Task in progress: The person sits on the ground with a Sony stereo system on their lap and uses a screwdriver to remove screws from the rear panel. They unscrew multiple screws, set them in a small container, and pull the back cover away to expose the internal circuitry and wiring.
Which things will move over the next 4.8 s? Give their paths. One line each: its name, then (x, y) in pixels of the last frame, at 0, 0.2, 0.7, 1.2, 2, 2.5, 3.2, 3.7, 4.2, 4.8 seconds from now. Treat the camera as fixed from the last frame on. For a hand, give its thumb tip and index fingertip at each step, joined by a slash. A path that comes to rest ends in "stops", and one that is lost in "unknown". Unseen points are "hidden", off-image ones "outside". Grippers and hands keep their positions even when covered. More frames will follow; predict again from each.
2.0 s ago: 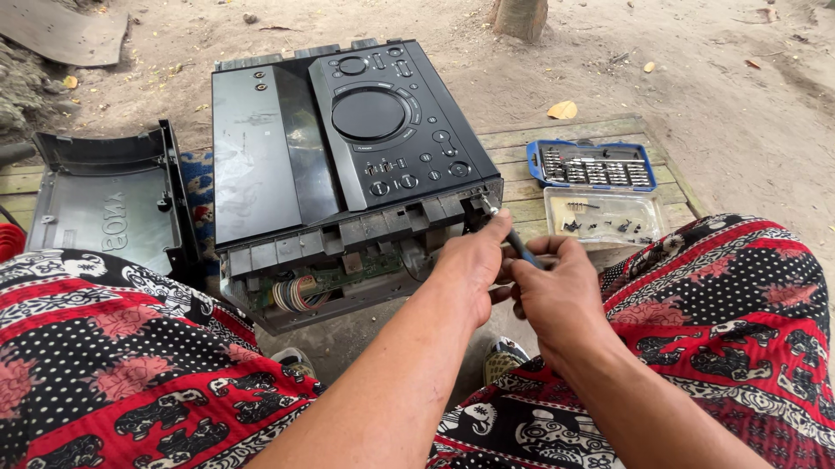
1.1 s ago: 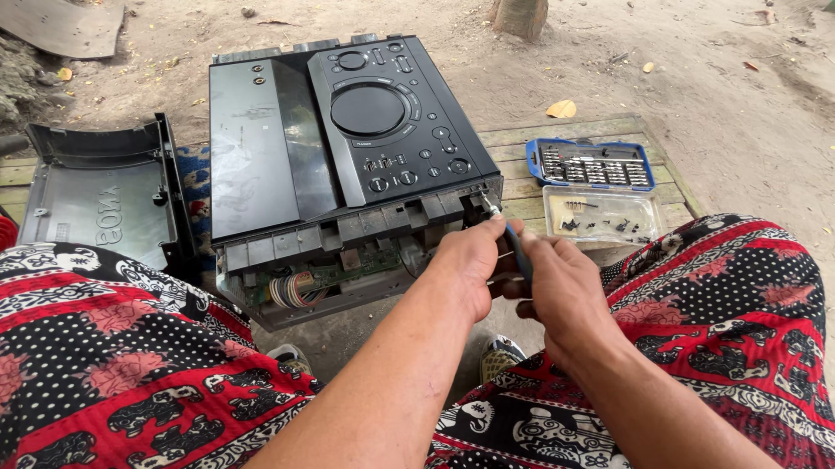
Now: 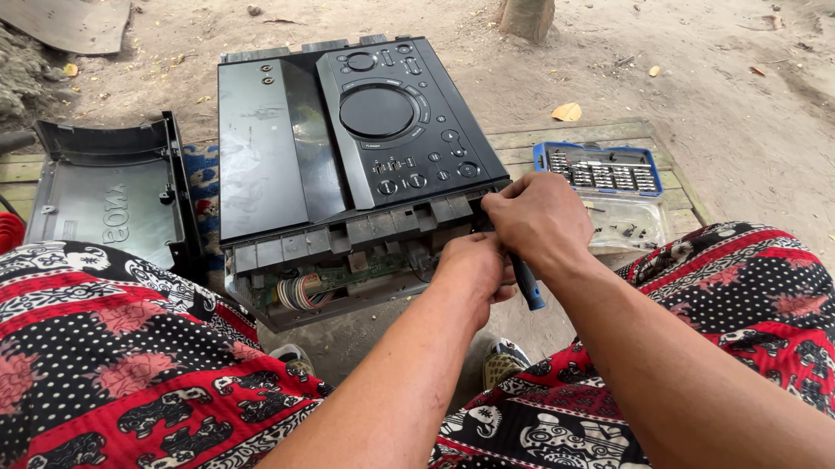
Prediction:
blue-handled screwdriver: (521, 267) (518, 274) (543, 279) (550, 287) (497, 251) (485, 224) (491, 220) (491, 216) (491, 218) (508, 226)
left hand: (511, 234)/(512, 244) (511, 237)/(513, 251) (548, 248)/(547, 265) (551, 256)/(544, 271) (494, 236)/(498, 249) (353, 228)/(371, 246) (337, 236)/(352, 250) (321, 228)/(340, 247) (320, 238)/(338, 254) (330, 241)/(348, 255)
right hand: (491, 204)/(502, 207) (489, 201)/(506, 204) (561, 231)/(564, 235) (559, 242)/(564, 248) (517, 233)/(494, 271) (465, 233)/(458, 245) (466, 203)/(469, 230) (468, 199)/(468, 222) (465, 204)/(466, 230) (481, 210)/(489, 236)

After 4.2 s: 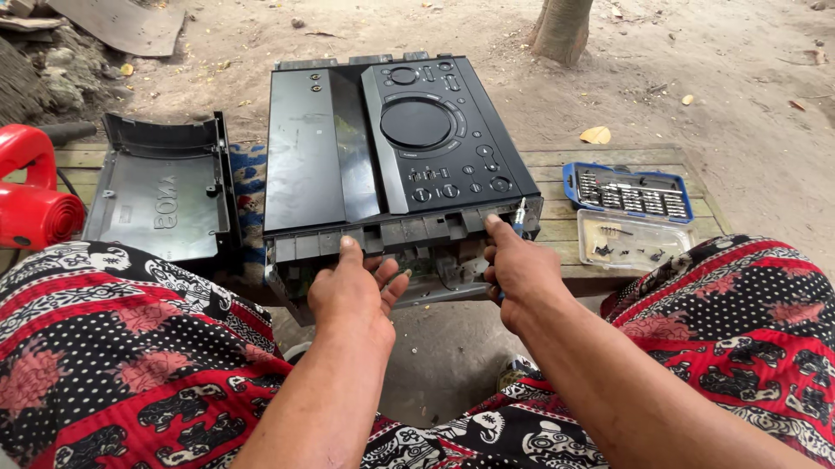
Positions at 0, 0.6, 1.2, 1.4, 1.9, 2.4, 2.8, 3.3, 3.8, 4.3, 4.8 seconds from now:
blue-handled screwdriver: (515, 234) (531, 243) (544, 235) (546, 235) (560, 231) (555, 225) (555, 223) (555, 224) (562, 220) (560, 220) (574, 207)
left hand: (346, 241)/(361, 258) (356, 245)/(372, 260) (286, 220)/(263, 214) (288, 222)/(279, 223) (283, 215)/(283, 214) (282, 216)/(286, 213) (273, 222)/(288, 225) (283, 218)/(287, 214) (290, 202)/(291, 200) (286, 201)/(291, 198) (280, 215)/(283, 215)
right hand: (490, 219)/(489, 245) (505, 226)/(511, 252) (524, 225)/(535, 242) (524, 221)/(541, 236) (530, 219)/(552, 225) (532, 221)/(540, 223) (533, 222)/(542, 223) (532, 221)/(541, 223) (540, 218)/(551, 219) (539, 220)/(550, 221) (553, 190)/(553, 213)

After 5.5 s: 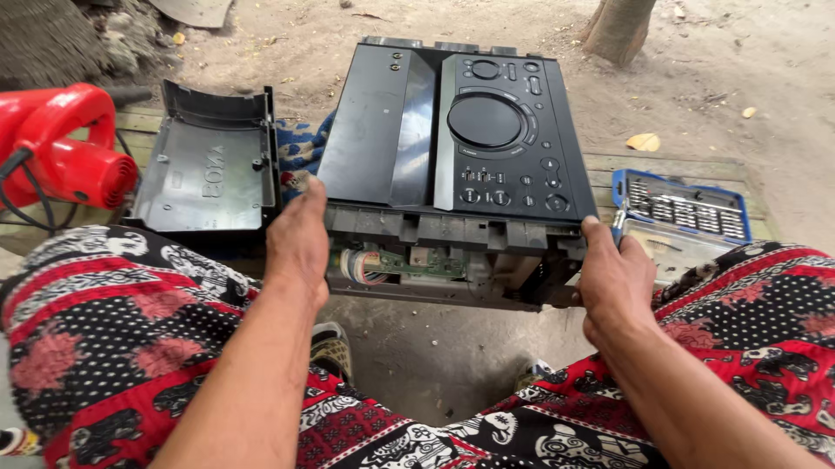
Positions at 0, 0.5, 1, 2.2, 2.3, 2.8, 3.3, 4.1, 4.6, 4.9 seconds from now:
blue-handled screwdriver: (617, 234) (616, 247) (593, 256) (583, 172) (572, 183) (587, 167) (628, 143) (756, 110) (710, 58) (670, 8)
black Sony stereo unit: (454, 162) (454, 162) (445, 163) (424, 167) stops
left hand: (314, 182)/(321, 188) (309, 154)/(312, 177) (292, 154)/(298, 189) (549, 156)/(541, 137) (549, 164)/(539, 145) (525, 167)/(527, 189) (509, 165)/(533, 180) (630, 155)/(616, 151) (597, 148)/(587, 139) (595, 122)/(573, 116)
right hand: (592, 220)/(589, 253) (590, 232)/(585, 256) (567, 241)/(569, 270) (566, 178)/(570, 182) (564, 188)/(565, 203) (584, 175)/(578, 193) (634, 146)/(614, 163) (779, 112)/(741, 137) (737, 57)/(702, 84) (695, 4)/(668, 30)

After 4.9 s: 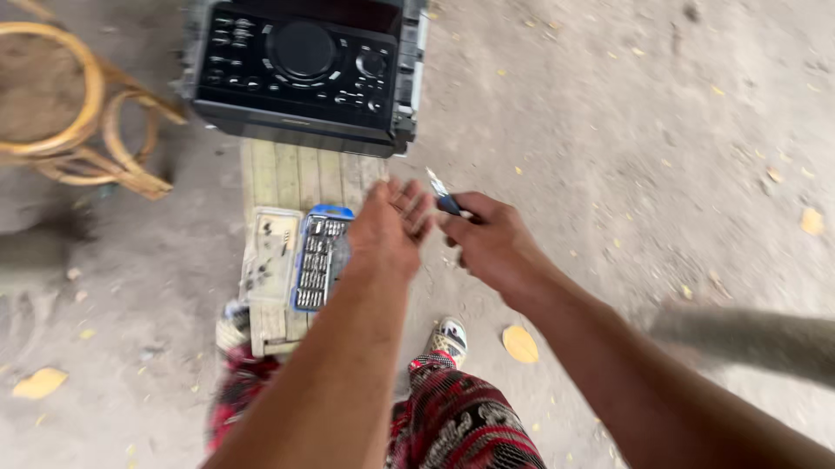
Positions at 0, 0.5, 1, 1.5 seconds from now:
blue-handled screwdriver: (447, 203) (488, 191) (471, 143) (431, 124)
left hand: (380, 183)/(400, 178) (413, 183)/(428, 178) (427, 139)/(442, 138) (381, 119)/(394, 124)
right hand: (442, 216)/(439, 213) (492, 195)/(490, 216) (474, 148)/(462, 163) (446, 119)/(443, 135)

